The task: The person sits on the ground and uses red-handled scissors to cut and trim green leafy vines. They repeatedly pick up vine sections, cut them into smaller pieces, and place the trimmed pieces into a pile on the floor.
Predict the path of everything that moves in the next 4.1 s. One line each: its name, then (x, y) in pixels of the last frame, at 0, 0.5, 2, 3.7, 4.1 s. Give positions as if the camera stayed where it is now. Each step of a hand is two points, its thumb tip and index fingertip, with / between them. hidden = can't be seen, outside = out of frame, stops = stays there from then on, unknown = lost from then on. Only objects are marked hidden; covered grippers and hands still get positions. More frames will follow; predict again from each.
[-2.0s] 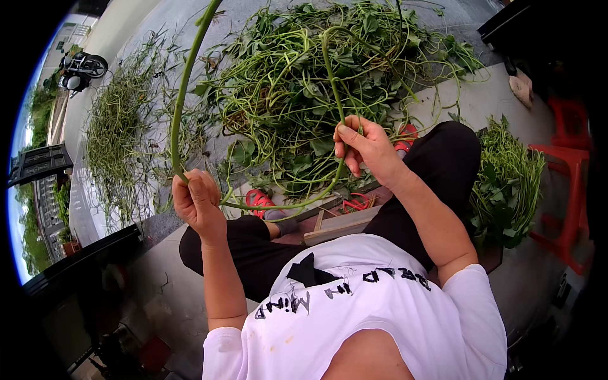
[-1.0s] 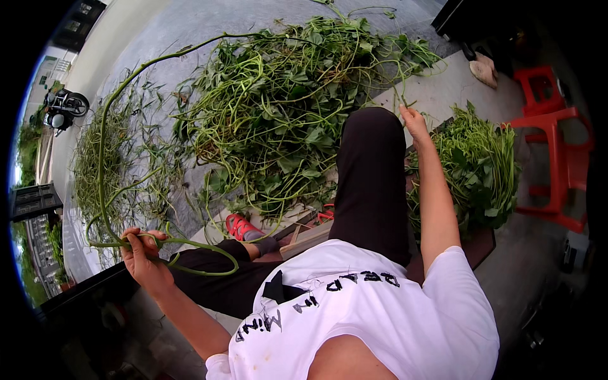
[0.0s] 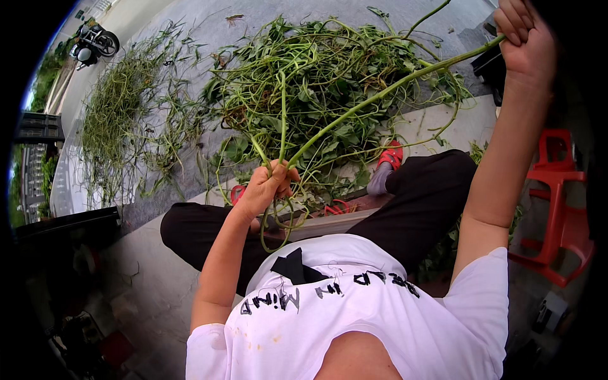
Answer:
long looped bare vine stems: (283, 165) (254, 137) (156, 163) (171, 118) (160, 132)
tangled heap of leafy vines: (313, 100) (313, 100) (313, 100) (306, 95) (282, 83)
left hand: (285, 165)/(292, 176) (223, 106)/(245, 115) (116, 154)/(117, 166) (95, 108)/(108, 123) (102, 117)/(113, 127)

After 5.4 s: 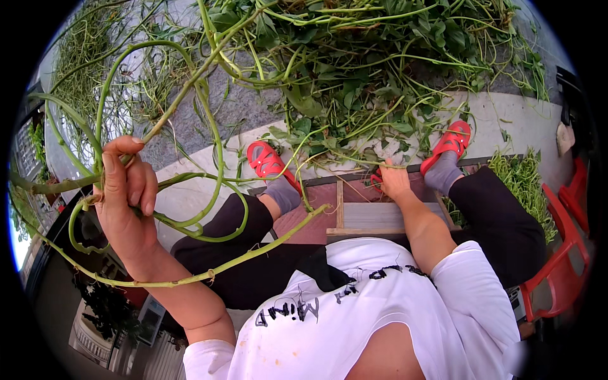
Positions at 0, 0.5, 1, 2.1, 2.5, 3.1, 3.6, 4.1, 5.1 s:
red-handled scissors: (376, 177) (383, 176) (412, 201) (334, 134) (456, 195) (435, 217) (437, 221) (426, 214) (434, 208)
long looped bare vine stems: (143, 166) (162, 183) (136, 196) (124, 250) (315, 284) hidden hidden hidden hidden
short bare vine stem: hidden hidden hidden hidden hidden hidden (236, 191) (229, 162) (189, 211)
left hand: (103, 153)/(136, 141) (107, 159)/(141, 143) (122, 167)/(159, 167) (91, 248)/(141, 246) (340, 313)/(324, 301) unknown
right hand: (386, 179)/(385, 169) (390, 169)/(390, 164) (428, 174)/(427, 168) (379, 82)/(395, 69) (465, 157)/(472, 153) (442, 176)/(449, 170) (444, 180)/(448, 173) (440, 193)/(443, 184) (443, 179)/(445, 173)

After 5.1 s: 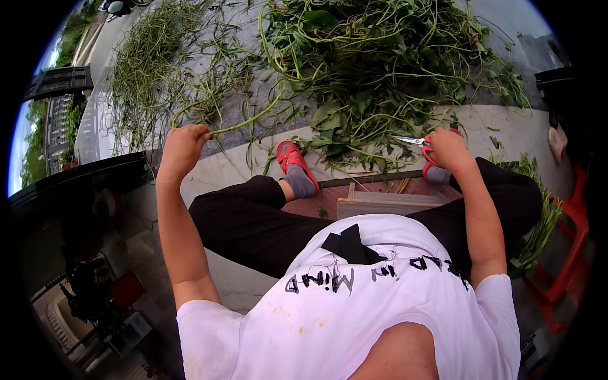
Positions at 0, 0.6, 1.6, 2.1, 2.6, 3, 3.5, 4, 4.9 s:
red-handled scissors: (422, 143) (417, 149) (414, 151) (405, 173) (403, 161) stops
short bare vine stem: (237, 123) (278, 120) hidden hidden hidden hidden hidden hidden hidden
thick vine with leafy tip: hidden hidden hidden (364, 168) (343, 57) (244, 87) (211, 35) (90, 34) hidden
left hand: (207, 129)/(206, 128) (242, 158)/(246, 155) (271, 98)/(268, 91) (356, 170)/(360, 162) (324, 74)/(334, 93) unknown
right hand: (433, 149)/(435, 144) (431, 153)/(430, 149) (427, 157)/(427, 154) (398, 188)/(398, 187) (400, 180)/(399, 175) (386, 141)/(385, 128) (365, 98)/(370, 73) (325, 138)/(325, 107) unknown

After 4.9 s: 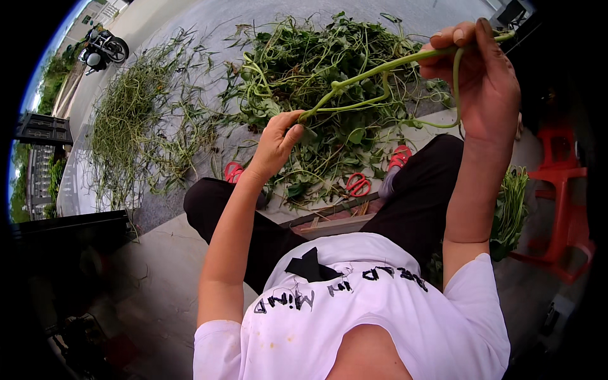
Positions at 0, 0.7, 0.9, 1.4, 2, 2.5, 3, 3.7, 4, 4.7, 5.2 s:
branching leafy vine: (366, 74) (481, 188) (495, 274) (345, 65) (323, 113) (293, 132) (298, 125) (298, 117) (302, 121) (260, 116) (295, 130)
bunch of picked leaf stalks: hidden hidden hidden hidden hidden hidden hidden hidden hidden (308, 153) (307, 141)
left hand: (302, 123)/(302, 114) (309, 89)/(304, 65) (394, 160)/(392, 156) (308, 98)/(347, 108) (313, 135)/(317, 145) (283, 149)/(290, 164) (289, 135)/(290, 154) (289, 128)/(291, 134) (306, 138)/(310, 153) (258, 120)/(265, 134) (291, 149)/(302, 153)
right hand: (496, 31)/(467, 42) (423, 333)/(417, 331) (463, 309)/(460, 305) (420, 6)/(400, 15) (340, 85)/(330, 100) (363, 73)/(364, 80) (317, 124)/(322, 125) (306, 149)/(313, 148) (316, 131)/(321, 129) (304, 158)/(300, 159) (301, 145)/(306, 148)

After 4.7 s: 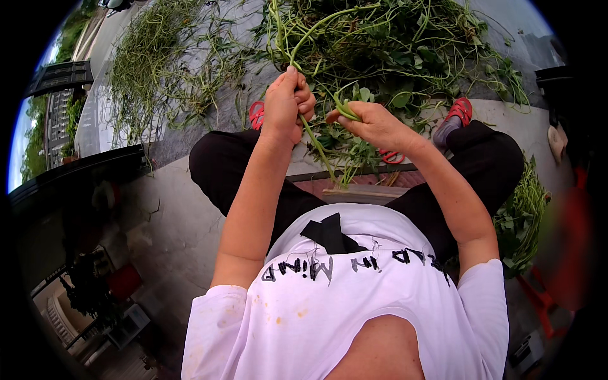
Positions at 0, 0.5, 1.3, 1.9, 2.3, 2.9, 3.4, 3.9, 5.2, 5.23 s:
branching leafy vine: (294, 62) (335, 84) (297, 76) (362, 99) (367, 126) (321, 86) (334, 91) (354, 95) (357, 87) (356, 99)
bunch of picked leaf stalks: (348, 114) (348, 99) (373, 82) (358, 96) (381, 98) (341, 120) (339, 115) (353, 115) (402, 116) (405, 110)
left hand: (291, 66)/(298, 84) (328, 107)/(340, 111) (291, 85)/(297, 106) (337, 104)/(341, 113) (344, 129)/(340, 142) (302, 100)/(310, 112) (320, 107)/(327, 118) (338, 112)/(334, 124) (326, 108)/(338, 118) (328, 111)/(340, 121)
right hand: (341, 120)/(337, 119) (340, 103)/(346, 107) (359, 106)/(366, 93) (342, 116)/(354, 107) (382, 105)/(392, 105) (324, 139)/(331, 128) (340, 122)/(342, 113) (354, 113)/(355, 108) (428, 63)/(424, 66) (437, 59)/(433, 62)

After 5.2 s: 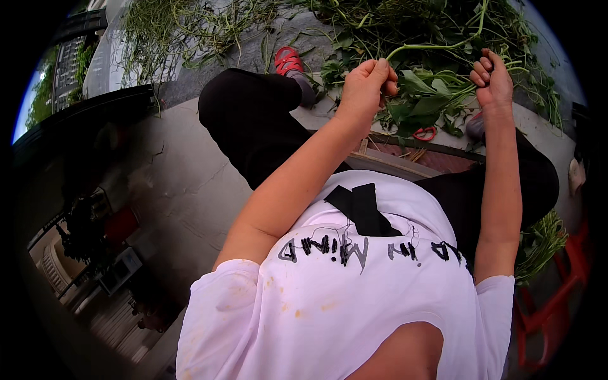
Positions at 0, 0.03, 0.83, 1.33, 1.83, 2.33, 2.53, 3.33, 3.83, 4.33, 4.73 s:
red-handled scissors: (424, 132) (424, 132) (424, 132) (424, 132) (424, 132) (424, 132) (424, 132) (424, 132) (413, 133) (411, 133) (457, 139)
branching leafy vine: (418, 47) (414, 59) hidden hidden hidden hidden hidden hidden hidden hidden hidden
bunch of picked leaf stalks: (451, 93) (456, 88) (551, 106) (538, 100) (591, 229) (536, 243) hidden hidden hidden hidden hidden

